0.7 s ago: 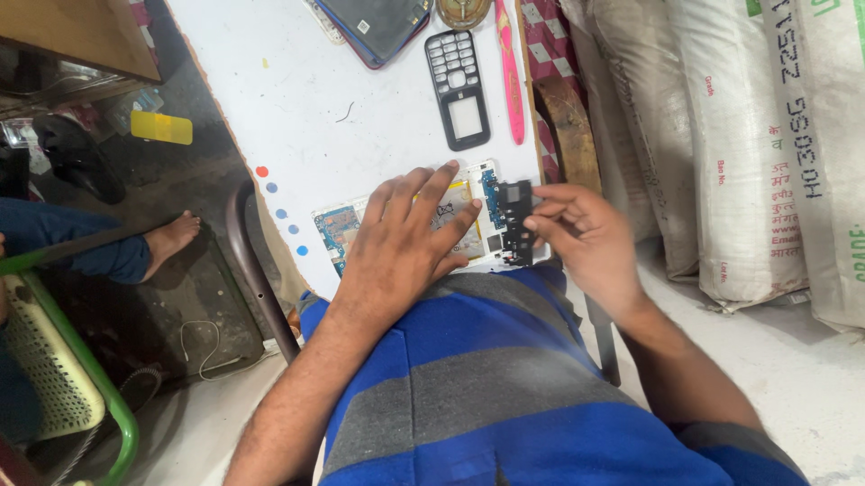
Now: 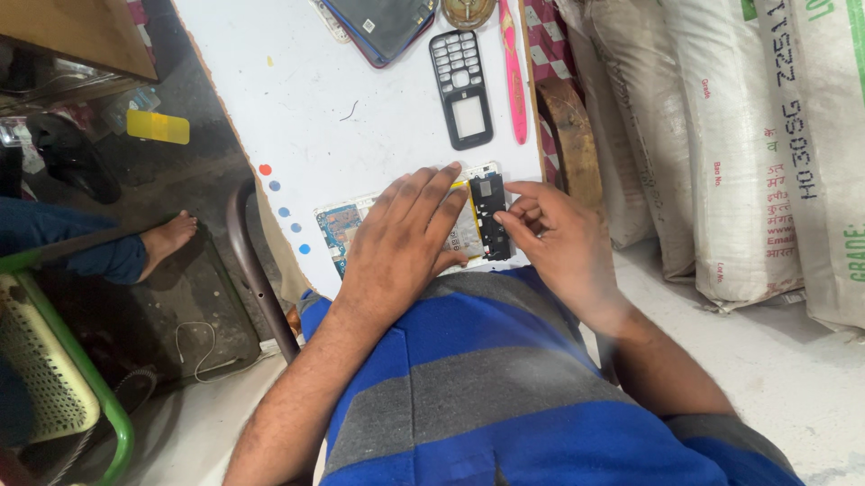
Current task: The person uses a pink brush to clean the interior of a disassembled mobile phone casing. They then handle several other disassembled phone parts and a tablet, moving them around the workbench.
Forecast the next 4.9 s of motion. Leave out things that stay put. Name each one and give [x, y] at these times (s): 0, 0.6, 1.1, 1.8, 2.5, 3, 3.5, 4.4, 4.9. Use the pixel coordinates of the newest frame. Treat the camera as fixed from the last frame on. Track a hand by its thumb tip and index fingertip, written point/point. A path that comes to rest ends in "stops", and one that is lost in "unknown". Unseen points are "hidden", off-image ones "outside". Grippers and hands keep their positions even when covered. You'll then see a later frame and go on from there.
black plastic phone speaker cover: [491, 216] [553, 188] [542, 203] [541, 197] [530, 189] [532, 179] [526, 213] [492, 211] [490, 206]
left hand: [466, 269]/[460, 187] [461, 263]/[471, 198] [452, 264]/[472, 213] [458, 272]/[464, 208] [457, 274]/[463, 206] [459, 258]/[455, 188] [471, 246]/[459, 190] [486, 261]/[475, 154] [486, 263]/[469, 158]
right hand: [501, 218]/[508, 186] [571, 182]/[564, 169] [541, 192]/[548, 169] [551, 209]/[548, 162] [537, 199]/[518, 173] [537, 195]/[531, 157] [538, 216]/[527, 185] [482, 193]/[488, 124] [507, 182]/[524, 127]

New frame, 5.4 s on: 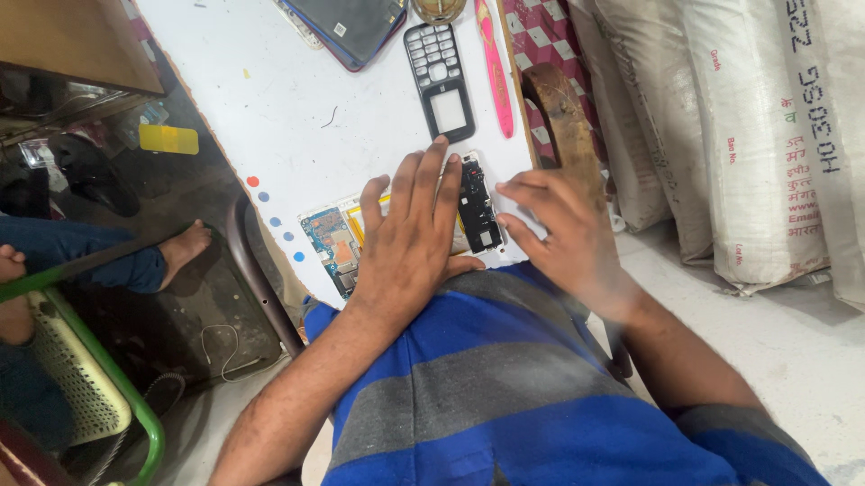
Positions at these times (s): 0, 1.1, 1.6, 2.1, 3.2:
left hand: [479, 273]/[451, 161] [479, 251]/[453, 179] [473, 253]/[454, 185] [480, 268]/[457, 182] [480, 261]/[457, 182]
right hand: [503, 222]/[503, 189] [480, 244]/[473, 209] [485, 243]/[478, 203] [516, 115]/[539, 54] [467, 164]/[493, 96]

